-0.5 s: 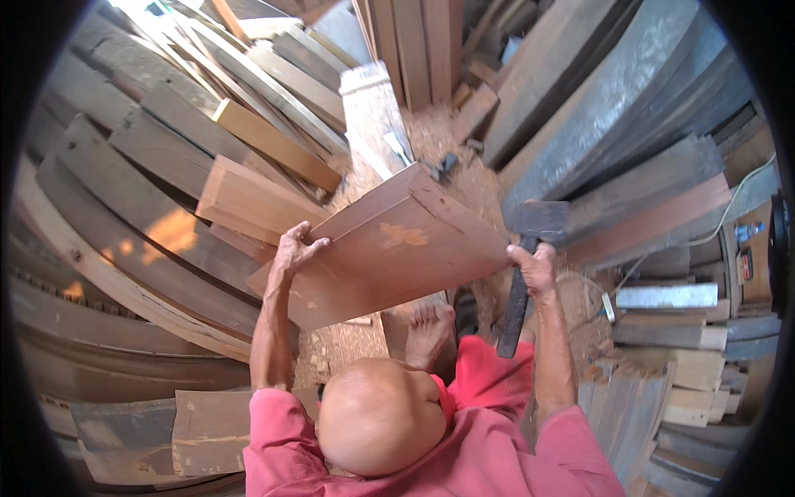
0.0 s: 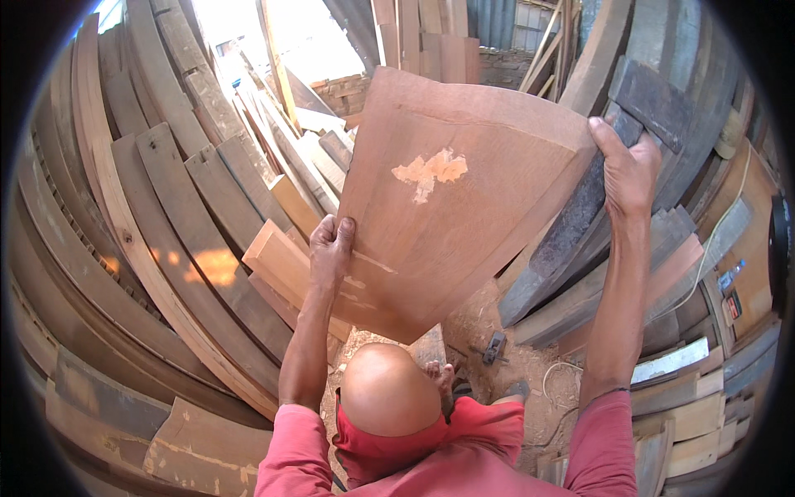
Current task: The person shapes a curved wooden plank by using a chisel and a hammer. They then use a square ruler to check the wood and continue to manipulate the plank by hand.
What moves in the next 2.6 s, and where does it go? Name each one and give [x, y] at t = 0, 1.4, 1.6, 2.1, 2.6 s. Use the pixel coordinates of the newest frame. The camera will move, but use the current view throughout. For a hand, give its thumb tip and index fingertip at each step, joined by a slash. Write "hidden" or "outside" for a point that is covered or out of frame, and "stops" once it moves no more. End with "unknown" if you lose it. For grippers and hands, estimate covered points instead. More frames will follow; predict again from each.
wide reddish-brown wooden plank: [441, 205] [464, 210] [470, 210] [479, 209] [479, 207]
dark block-headed hammer: [626, 125] [620, 120] [622, 121] [607, 111] [610, 110]
left hand: [352, 221]/[349, 237] [441, 154]/[412, 119] [438, 153]/[403, 133] [450, 140]/[426, 145] [453, 139]/[429, 144]
right hand: [595, 124]/[605, 116] [595, 112]/[603, 103] [597, 115]/[604, 108] [586, 109]/[602, 107] [588, 107]/[602, 107]

